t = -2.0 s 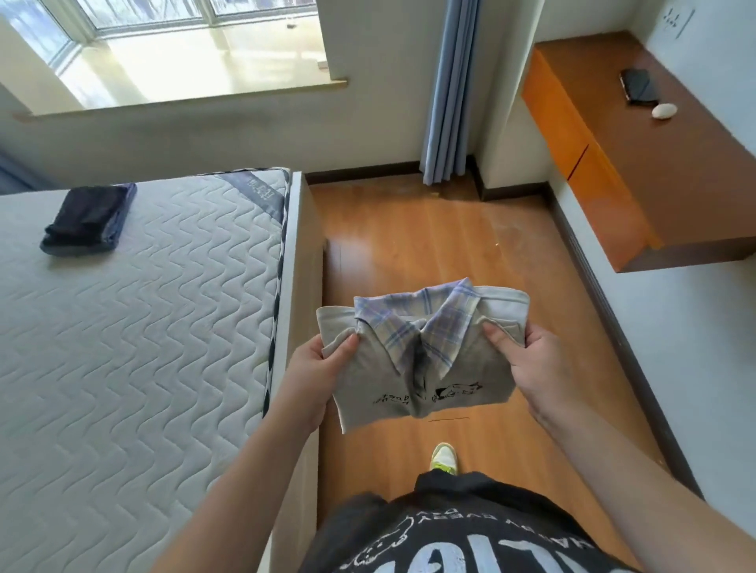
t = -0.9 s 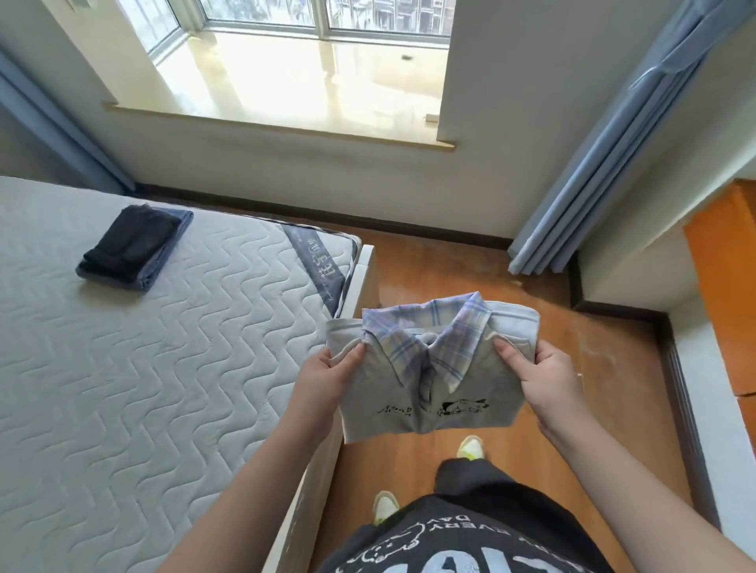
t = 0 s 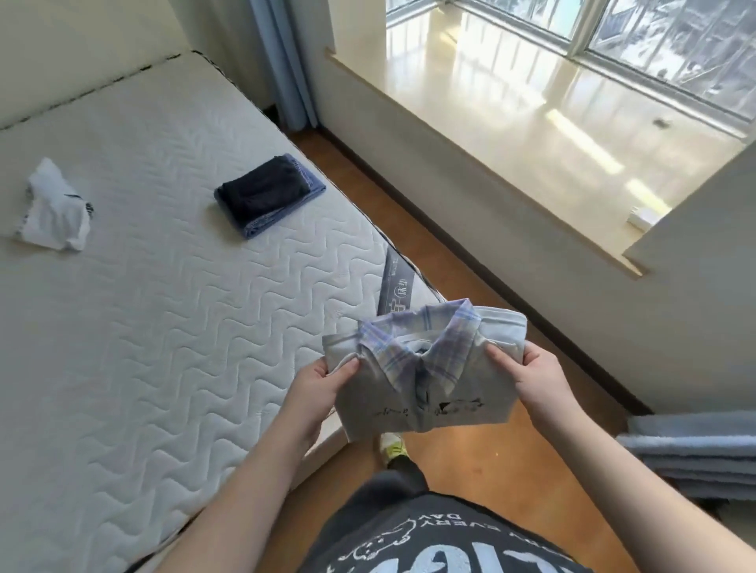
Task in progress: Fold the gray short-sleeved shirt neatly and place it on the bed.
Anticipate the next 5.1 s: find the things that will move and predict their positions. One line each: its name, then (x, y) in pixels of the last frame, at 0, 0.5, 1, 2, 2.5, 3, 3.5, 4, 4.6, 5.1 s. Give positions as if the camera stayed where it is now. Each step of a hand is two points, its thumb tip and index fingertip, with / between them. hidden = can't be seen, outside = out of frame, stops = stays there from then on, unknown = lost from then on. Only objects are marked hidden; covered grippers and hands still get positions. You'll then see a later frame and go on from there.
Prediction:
gray polo shirt with plaid collar: (425, 371) (395, 276) (399, 235) (362, 263) (342, 248) (330, 251) (326, 254) stops
left hand: (357, 361)/(361, 359) (330, 274)/(335, 276) (343, 244)/(346, 242) (315, 277)/(317, 280) (289, 259)/(290, 260) (272, 251)/(269, 253) (274, 257)/(262, 267) (308, 293)/(297, 303) (313, 294)/(299, 290) (333, 280)/(316, 276)
right hand: (486, 347)/(484, 345) (444, 246)/(441, 249) (436, 199)/(432, 203) (392, 235)/(389, 232) (360, 211)/(360, 210) (335, 210)/(340, 211) (333, 208)/(338, 209) (362, 250)/(372, 250) (369, 250)/(368, 240) (345, 271)/(340, 257)

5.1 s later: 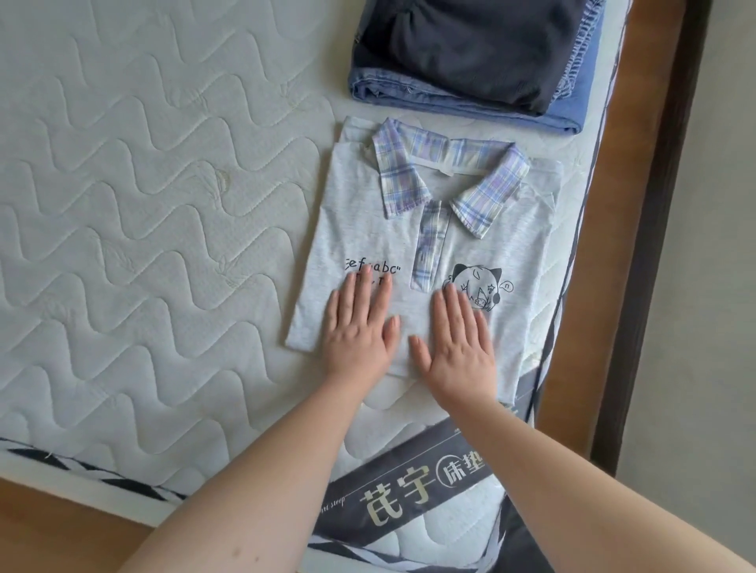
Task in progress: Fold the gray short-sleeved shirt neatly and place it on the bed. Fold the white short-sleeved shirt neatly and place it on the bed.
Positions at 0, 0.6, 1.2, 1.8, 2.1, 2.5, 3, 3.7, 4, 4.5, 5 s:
left hand: (391, 319)/(378, 280) (389, 194)/(368, 155) (392, 204)/(373, 159) (423, 168)/(424, 130) (422, 172)/(414, 124) (390, 233)/(365, 197) (341, 393)/(329, 350) unknown
right hand: (420, 334)/(445, 294) (458, 207)/(491, 171) (479, 233)/(529, 199) (438, 173)/(456, 138) (473, 179)/(515, 150) (482, 241)/(519, 209) (457, 414)/(462, 369) unknown

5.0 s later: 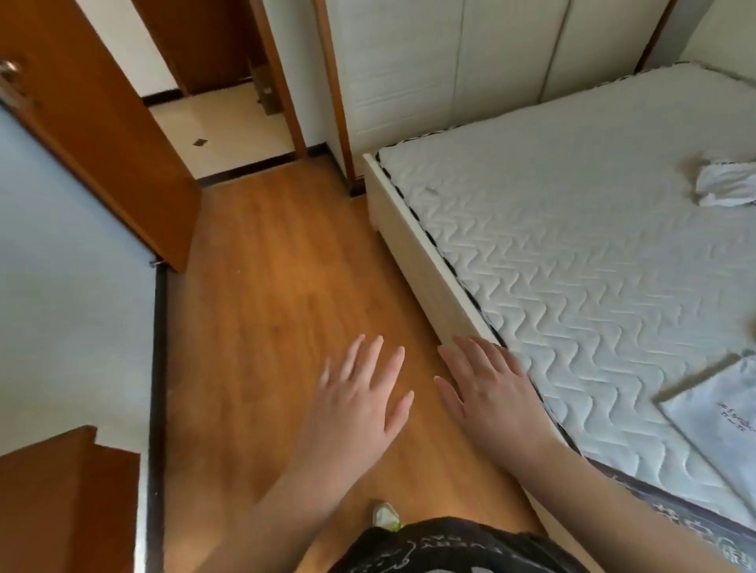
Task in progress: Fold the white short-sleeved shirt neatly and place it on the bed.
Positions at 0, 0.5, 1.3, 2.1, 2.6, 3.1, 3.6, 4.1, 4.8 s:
left hand: (406, 390)/(393, 354) (323, 301)/(316, 290) (266, 168)/(261, 174) (263, 79)/(265, 81) (303, 36)/(309, 40) (325, 33)/(331, 37) (348, 21)/(358, 20) (397, 11)/(408, 11) outside
right hand: (440, 379)/(447, 353) (353, 296)/(360, 284) (290, 157)/(295, 159) (280, 85)/(286, 85) (315, 53)/(320, 49) (336, 41)/(345, 39) (357, 30)/(367, 28) (403, 26)/(415, 25) (477, 4)/(488, 8)

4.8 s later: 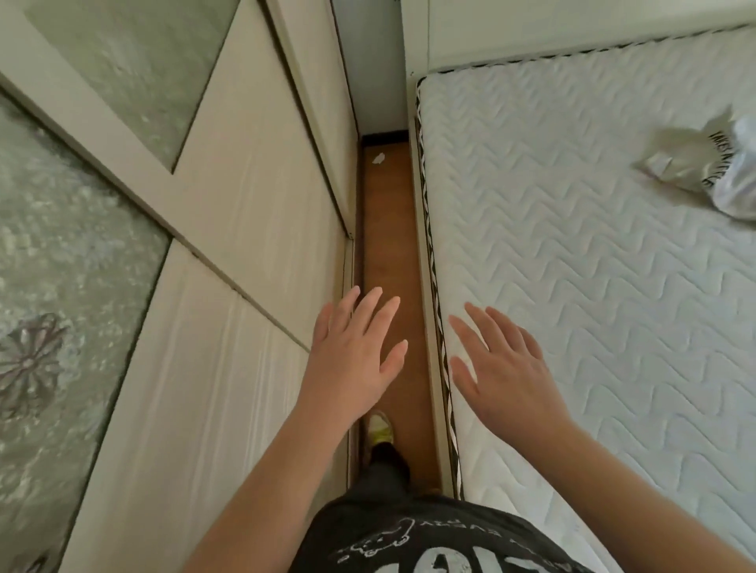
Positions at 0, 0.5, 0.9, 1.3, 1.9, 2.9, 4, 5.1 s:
left hand: (402, 338)/(391, 298) (476, 162)/(478, 142) (502, 138)/(519, 122) (513, 116)/(534, 100) (492, 58)/(524, 34) (585, 41)/(610, 30) (640, 165)/(670, 151) (643, 176)/(649, 180)
right hand: (455, 357)/(458, 322) (479, 201)/(494, 184) (519, 162)/(544, 149) (530, 141)/(555, 129) (513, 76)/(545, 63) (622, 51)/(662, 41) (664, 154)/(697, 145) (659, 183)/(665, 183)

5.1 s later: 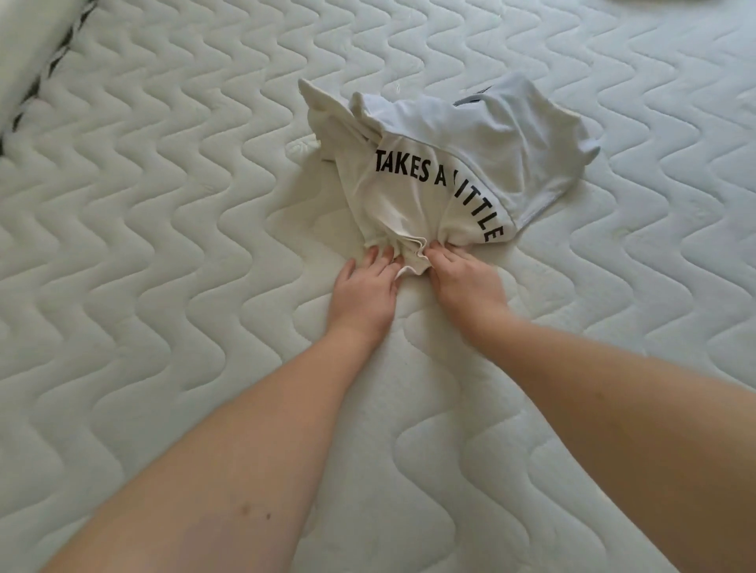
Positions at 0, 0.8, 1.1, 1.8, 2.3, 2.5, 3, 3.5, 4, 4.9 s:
white T-shirt with black lettering: (443, 168) outside outside hidden hidden hidden hidden hidden hidden hidden
left hand: (396, 278)/(399, 266) outside outside unknown
right hand: (433, 263)/(427, 248) outside unknown

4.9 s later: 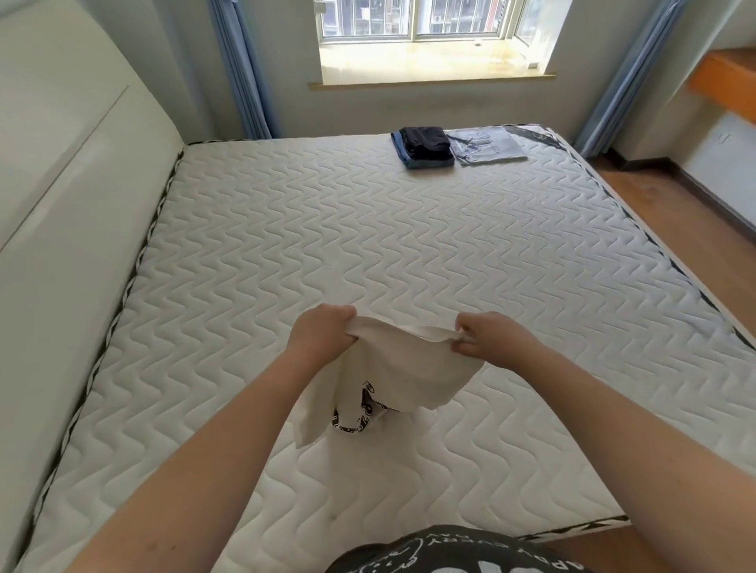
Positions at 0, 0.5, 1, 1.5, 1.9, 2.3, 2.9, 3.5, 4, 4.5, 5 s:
white T-shirt with black lettering: (384, 372) (390, 375) (406, 380) (396, 382) (379, 381) (369, 395) (359, 390) (363, 399) (375, 419) (390, 446) (409, 404)
left hand: (354, 328)/(343, 330) (355, 343)/(349, 337) (364, 354)/(367, 345) (332, 359)/(322, 362) (343, 350)/(346, 342) (378, 361)/(384, 347) (337, 379)/(348, 397) (366, 411)/(366, 411) (348, 403)/(353, 398) (333, 446)/(336, 447) (349, 363)/(356, 364)
right hand: (451, 346)/(459, 334) (490, 335)/(498, 341) (524, 349)/(511, 352) (516, 342)/(513, 346) (465, 344)/(450, 342) (389, 359)/(393, 355) (405, 388)/(384, 388) (391, 427)/(374, 432) (418, 431)/(405, 414) (463, 425)/(469, 436) (470, 369)/(464, 372)

